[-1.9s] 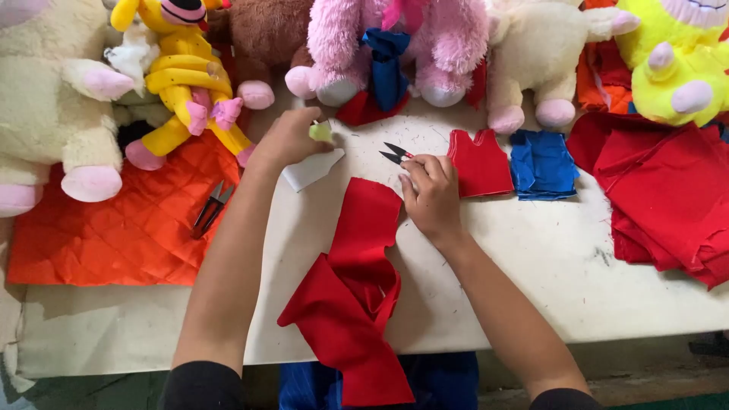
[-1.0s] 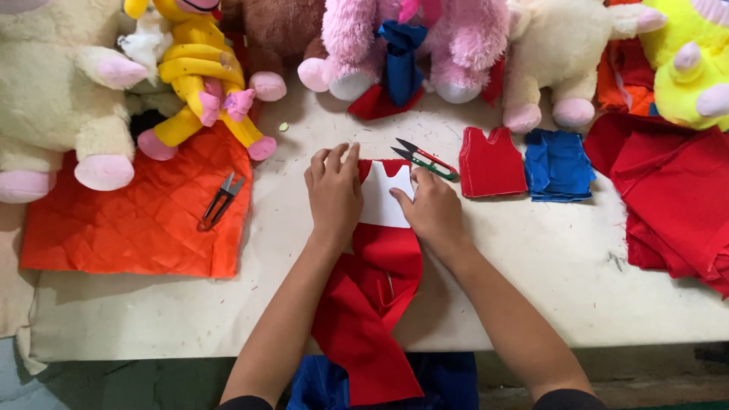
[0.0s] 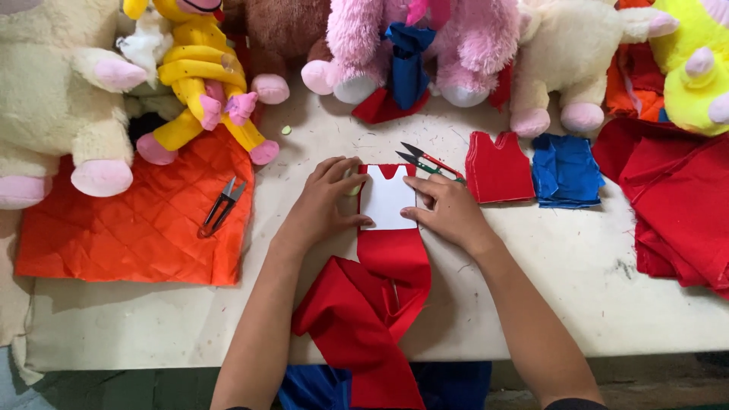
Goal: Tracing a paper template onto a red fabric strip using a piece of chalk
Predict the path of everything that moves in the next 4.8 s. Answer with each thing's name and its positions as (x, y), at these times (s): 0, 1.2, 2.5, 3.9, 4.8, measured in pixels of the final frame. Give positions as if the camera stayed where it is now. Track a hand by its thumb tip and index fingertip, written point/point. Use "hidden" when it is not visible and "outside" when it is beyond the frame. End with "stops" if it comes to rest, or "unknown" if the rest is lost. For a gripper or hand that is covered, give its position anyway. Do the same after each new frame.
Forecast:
pale yellow-green chalk: (353, 189) (351, 185) (431, 164) hidden hidden
left hand: (371, 220)/(370, 177) (365, 201)/(363, 164) (384, 217)/(391, 198) (372, 221)/(391, 201) (360, 169)/(360, 151)
right hand: (405, 210)/(406, 177) (408, 202)/(406, 174) (434, 167)/(433, 159) (399, 235)/(403, 235) (434, 187)/(424, 186)

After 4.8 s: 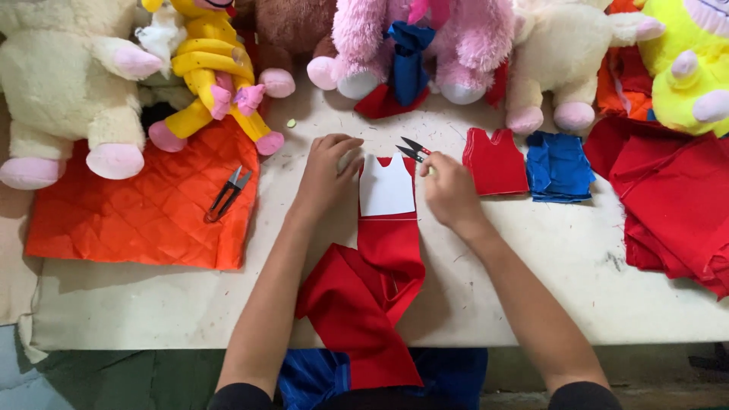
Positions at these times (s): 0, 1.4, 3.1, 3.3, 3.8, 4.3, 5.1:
red fabric strip: (370, 282) (372, 217) (455, 122) (423, 191) (424, 200) (393, 261) (388, 252)
white paper template: (386, 188) (444, 135) hidden hidden hidden (445, 143) (445, 143)
pale yellow-green chalk: hidden (468, 164) hidden hidden hidden (428, 176) (433, 170)
left hand: (361, 159)/(362, 142) (398, 231)/(367, 221) (337, 226)/(373, 201) (339, 320)/(359, 319) (350, 334)/(375, 347) (379, 195)/(383, 166) (382, 151)/(372, 128)
right hand: (431, 177)/(422, 176) (446, 144)/(452, 158) outside outside (508, 10)/outside (412, 176)/(418, 171) (413, 163)/(421, 157)

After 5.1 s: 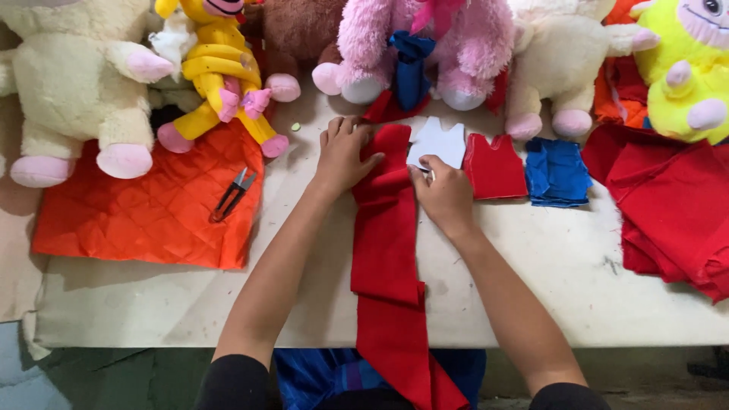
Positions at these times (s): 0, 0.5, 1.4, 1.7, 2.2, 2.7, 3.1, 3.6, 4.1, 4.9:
red fabric strip: (387, 256) (385, 224) (387, 245) stops
white paper template: (437, 145) (437, 145) (434, 146) (413, 156) (375, 173) stops
left hand: (382, 157)/(372, 135) (373, 67)/(368, 23) (406, 202)/(400, 162) (388, 174)/(381, 134) (371, 187)/(370, 160) (367, 185)/(364, 156) stops
right hand: (412, 168)/(420, 163) (421, 165)/(424, 159) (421, 172)/(434, 151) (424, 165)/(423, 160) (390, 189)/(396, 175) (397, 179)/(400, 165) stops

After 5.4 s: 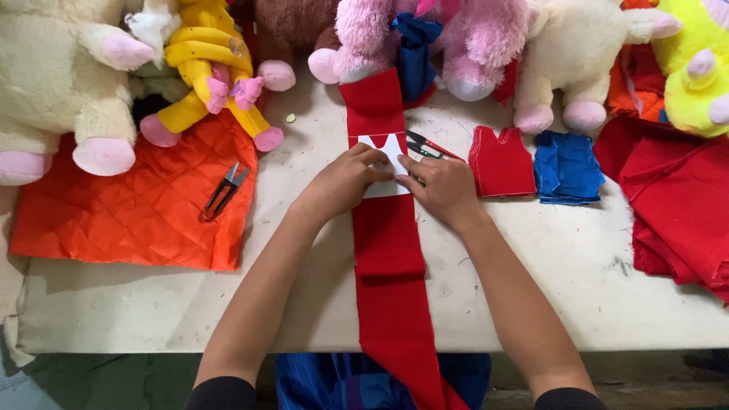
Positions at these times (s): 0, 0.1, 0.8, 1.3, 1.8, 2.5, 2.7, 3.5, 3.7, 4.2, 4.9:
pale yellow-green chalk: hidden hidden (385, 195) (392, 194) hidden hidden hidden hidden hidden (438, 175) (464, 174)
left hand: (372, 183)/(390, 173) (373, 184)/(391, 179) (371, 189)/(389, 180) (371, 189)/(390, 180) (371, 189)/(388, 181) (372, 190)/(387, 185) (372, 191)/(386, 185) (371, 190)/(388, 181) (370, 189)/(388, 180) (370, 190)/(388, 181) (387, 177)/(392, 156)
right hand: (400, 174)/(401, 159) (403, 171)/(402, 158) (398, 197)/(390, 192) (403, 197)/(396, 194) (394, 196)/(391, 195) (366, 197)/(370, 204) (360, 199)/(364, 206) (389, 198)/(386, 197) (402, 198)/(398, 195) (442, 175)/(435, 171) (413, 195)/(413, 192)

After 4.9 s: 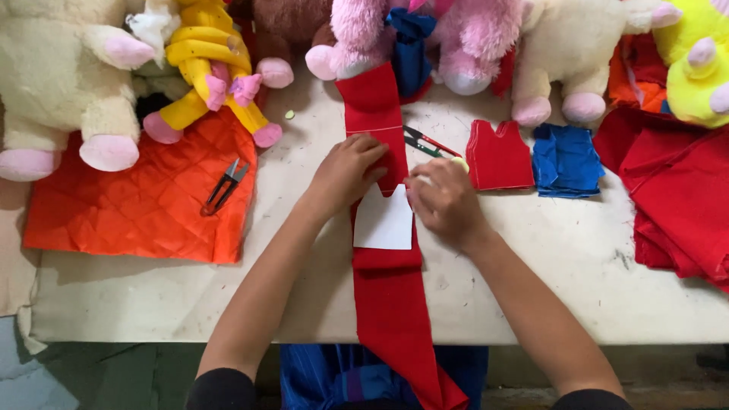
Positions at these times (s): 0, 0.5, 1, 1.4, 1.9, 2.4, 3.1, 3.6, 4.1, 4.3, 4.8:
white paper template: (384, 220) (374, 215) (378, 202) stops
left hand: (383, 171)/(388, 151) (395, 148)/(394, 122) (386, 148)/(394, 134) (374, 203)/(374, 166) (372, 205)/(368, 172) stops
right hand: (407, 189)/(407, 185) (387, 234)/(380, 215) (394, 222)/(388, 202) (396, 220)/(388, 204) (395, 210)/(395, 190) (394, 209)/(395, 188) (409, 195)/(397, 188) (398, 205)/(396, 187) stops

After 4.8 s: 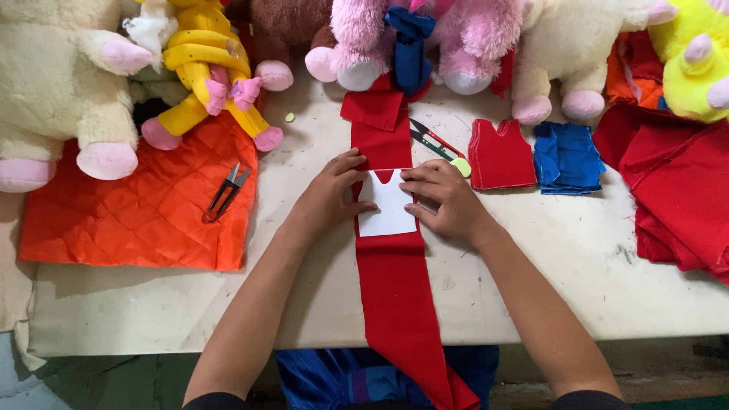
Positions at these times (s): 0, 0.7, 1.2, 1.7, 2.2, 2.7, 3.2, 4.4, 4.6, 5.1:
pale yellow-green chalk: (460, 167) (460, 167) (455, 173) (458, 170) (393, 230) hidden hidden (444, 221) (479, 204) (486, 205)
left hand: (371, 206)/(370, 177) (378, 212)/(397, 202) (388, 240)/(397, 209) (381, 222)/(399, 204) (372, 229)/(395, 206) (372, 227)/(394, 207) (372, 225)/(393, 208) (370, 228)/(395, 207) (372, 228)/(396, 205) (381, 167)/(376, 140)
right hand: (405, 208)/(400, 190) (405, 208)/(400, 189) (447, 179)/(449, 165) (456, 180)/(467, 160) (399, 234)/(398, 230) (383, 239)/(386, 238) (370, 234)/(376, 236) (448, 224)/(448, 218) (482, 204)/(480, 188) (381, 240)/(385, 178)

